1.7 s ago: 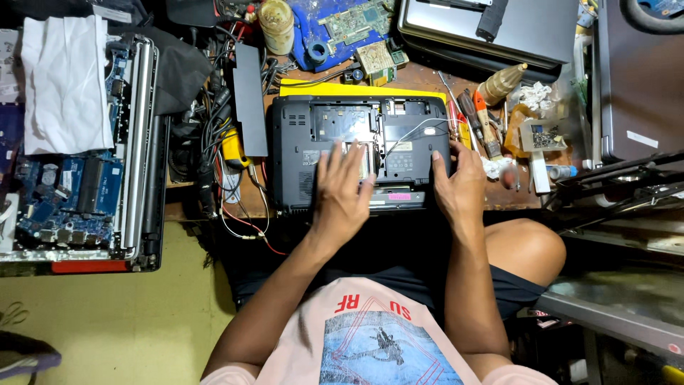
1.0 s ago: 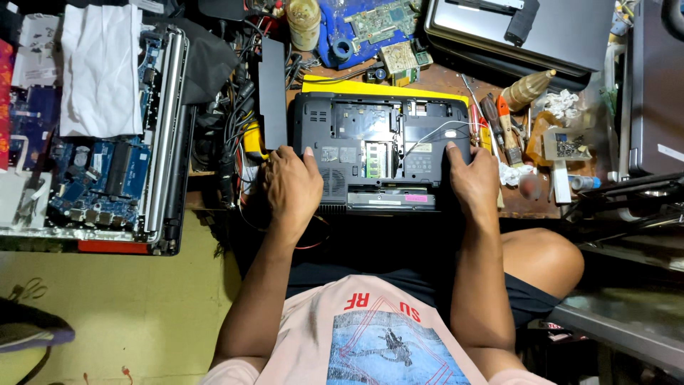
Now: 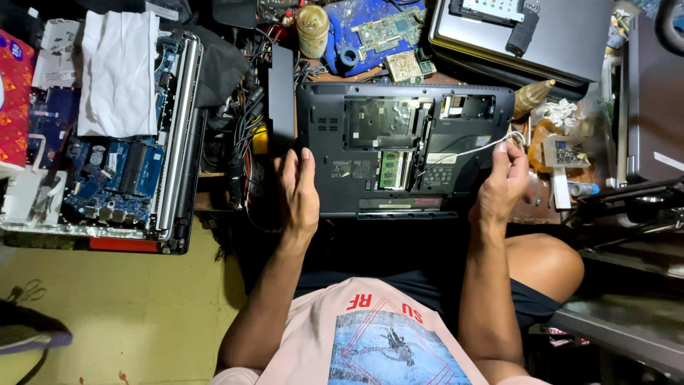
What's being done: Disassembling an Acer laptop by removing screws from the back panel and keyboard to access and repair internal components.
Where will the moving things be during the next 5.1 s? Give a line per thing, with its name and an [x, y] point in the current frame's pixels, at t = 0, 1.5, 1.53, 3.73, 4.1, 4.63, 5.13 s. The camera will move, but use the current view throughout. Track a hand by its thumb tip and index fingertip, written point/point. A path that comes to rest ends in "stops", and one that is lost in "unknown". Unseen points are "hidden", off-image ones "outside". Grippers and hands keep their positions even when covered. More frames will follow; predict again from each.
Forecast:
Acer laptop: [401, 152] [396, 152] [393, 153] [387, 132] [392, 130] [409, 123] [409, 123]
left hand: [304, 152]/[304, 154] [323, 139]/[306, 105] [323, 142]/[306, 108] [311, 155]/[303, 124] [334, 118]/[320, 102] [328, 100]/[314, 100] [318, 91]/[308, 98]
right hand: [504, 144]/[506, 143] [443, 152]/[460, 121] [431, 169]/[448, 131] unknown

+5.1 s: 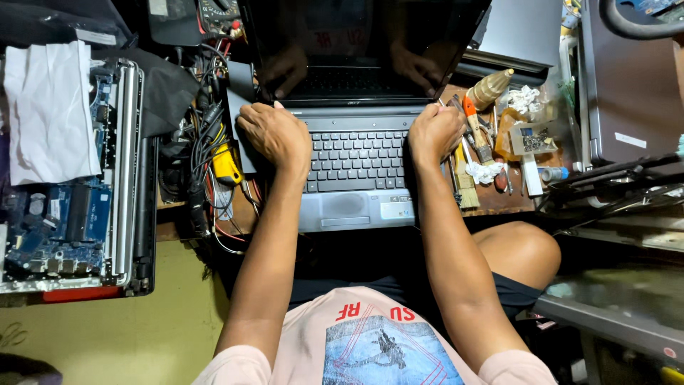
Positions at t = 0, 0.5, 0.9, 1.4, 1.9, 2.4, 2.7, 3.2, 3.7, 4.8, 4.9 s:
long gray hinge cover strip: [355, 118] [356, 114] [364, 111] [416, 100] outside outside [531, 23] stops
red-handled screwdriver: [449, 136] [449, 136] [449, 136] [449, 136] [449, 136] [449, 136] [449, 136] [449, 136] [449, 136] [515, 98] [553, 104]
left hand: [275, 105]/[266, 113] [269, 99]/[268, 114] [260, 99]/[264, 110] [274, 115]/[284, 98] [304, 109]/[311, 103] [312, 108]/[319, 106] [303, 106]/[311, 104] [291, 103]/[302, 105] [323, 110]/[330, 116] [358, 127]/[360, 133] [377, 131]/[383, 132]
right hand: [437, 107]/[437, 115] [441, 99]/[441, 100] [458, 102]/[462, 92] [526, 120]/[519, 125] [573, 59]/[579, 46] [584, 14]/[572, 20] [570, 45]/[563, 37] [474, 122]/[460, 120] [481, 123]/[468, 123] [492, 137]/[485, 136] [501, 127]/[501, 121]

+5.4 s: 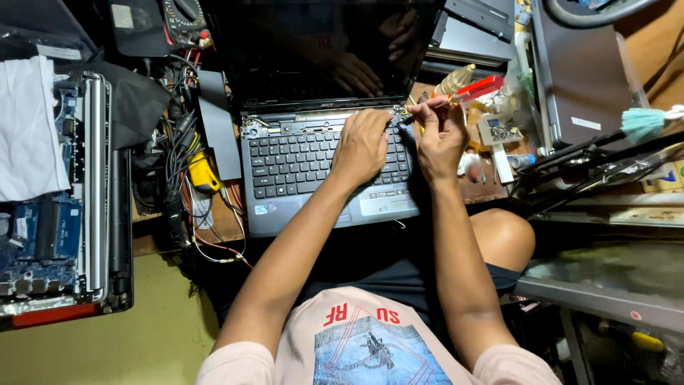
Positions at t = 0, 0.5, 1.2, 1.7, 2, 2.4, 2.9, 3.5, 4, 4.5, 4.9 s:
red-handled screwdriver: [454, 98] [450, 91] [452, 67] [444, 52] [435, 58] [430, 68] [442, 77] [443, 71] [457, 81] [484, 103] [467, 107]
left hand: [385, 132]/[393, 116] [387, 133]/[394, 120] [395, 123]/[391, 123] [396, 122]/[392, 120] [397, 125]/[392, 120] [393, 124]/[391, 126] [388, 126]/[393, 121] [389, 126]/[393, 122] [391, 127]/[393, 122] [402, 127]/[397, 124] [403, 121]/[401, 115]
right hand: [426, 104]/[426, 103] [423, 102]/[424, 102] [448, 60]/[444, 56] [451, 32]/[444, 60] [467, 31]/[440, 40] [407, 74]/[413, 69] [411, 92]/[414, 85] [417, 91]/[412, 85] [425, 96]/[424, 89] [455, 105]/[459, 100] [438, 107]/[443, 104]

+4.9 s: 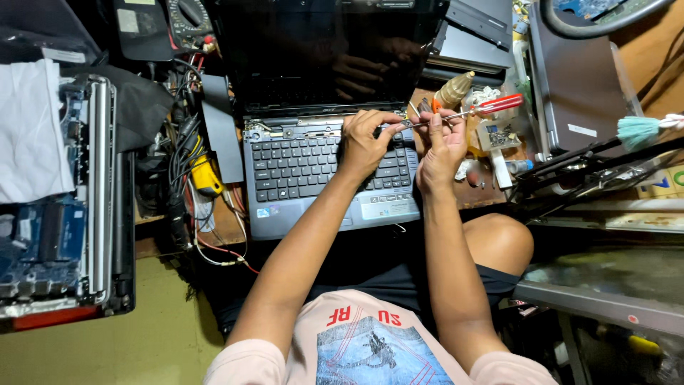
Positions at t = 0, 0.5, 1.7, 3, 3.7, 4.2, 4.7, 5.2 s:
red-handled screwdriver: [470, 112] [448, 107] [300, 93] [249, 93] [287, 80] [285, 92] [308, 85] [369, 87]
left hand: [405, 126]/[403, 120] [352, 128]/[357, 108] [304, 136]/[308, 119] [298, 117]/[301, 118] [275, 117]/[276, 104] [249, 127]/[251, 114] [277, 118]/[284, 110] [297, 117]/[299, 125]
right hand: [440, 113]/[444, 110] [411, 108]/[419, 107] [293, 111]/[302, 110] [298, 75]/[283, 64] [292, 99]/[280, 85] [289, 105]/[289, 106] [308, 103]/[299, 94] [356, 93]/[352, 84]

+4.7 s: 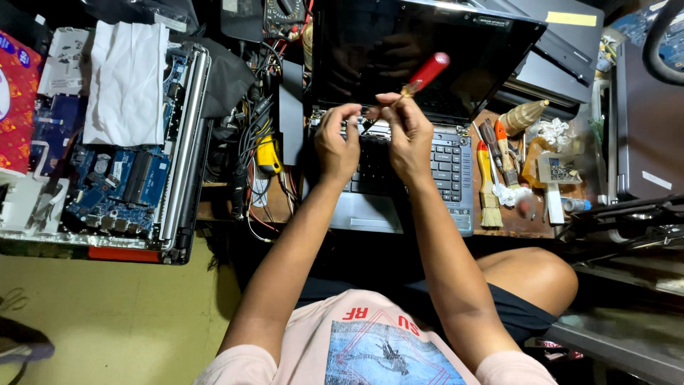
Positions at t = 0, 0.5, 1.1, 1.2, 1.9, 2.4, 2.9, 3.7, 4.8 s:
red-handled screwdriver: [409, 89] [470, 100] [527, 108] [512, 123] [477, 150] [477, 138] stops
black laptop keyboard: [381, 169] [381, 169] [381, 169] [381, 169] [393, 167] [398, 166] [410, 156] [397, 143] [395, 142]
left hand: [350, 115]/[358, 109] [370, 117]/[369, 126] [386, 131]/[384, 132] [392, 140]/[387, 138] [400, 135]/[387, 135] [406, 156]/[399, 141] [389, 152]/[384, 134] [347, 131]/[333, 113] [346, 131]/[332, 113]
right hand: [385, 106]/[380, 96] [434, 104]/[432, 95] [501, 132]/[492, 123] [499, 149]/[495, 140] [477, 178]/[482, 166] [473, 163]/[478, 160] [486, 149]/[493, 144] [411, 180]/[413, 178] [399, 189]/[404, 187]

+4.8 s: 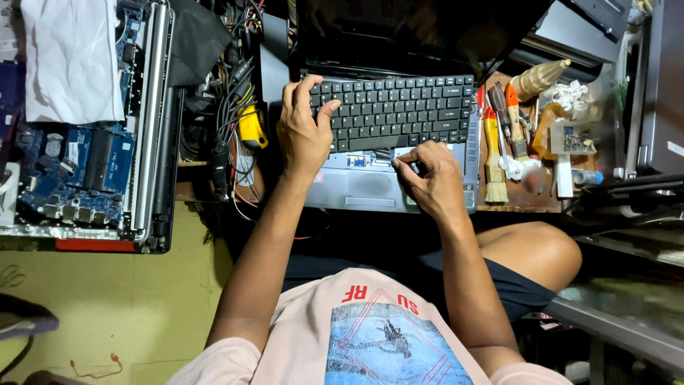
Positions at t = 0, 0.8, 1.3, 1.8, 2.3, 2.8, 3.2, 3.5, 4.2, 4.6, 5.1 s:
black laptop keyboard: [392, 112] [390, 113] [394, 111] [443, 86] [567, 97] outside outside outside hidden hidden hidden
left hand: [337, 100]/[320, 79] [336, 99]/[319, 80] [337, 104]/[324, 88] [358, 114]/[341, 103] [421, 136]/[417, 103] [428, 154]/[428, 143] [430, 153]/[430, 145] [429, 155]/[430, 148] [334, 105]/[341, 115] [337, 111]/[344, 124] [344, 113]/[346, 129]
right hand: [396, 165]/[402, 162] [376, 164]/[391, 167] [400, 149]/[410, 145] [434, 145]/[431, 140] [572, 127]/[555, 137] outside outside outside [502, 131]/[483, 130] [508, 133]/[488, 129] [629, 189]/[545, 172]

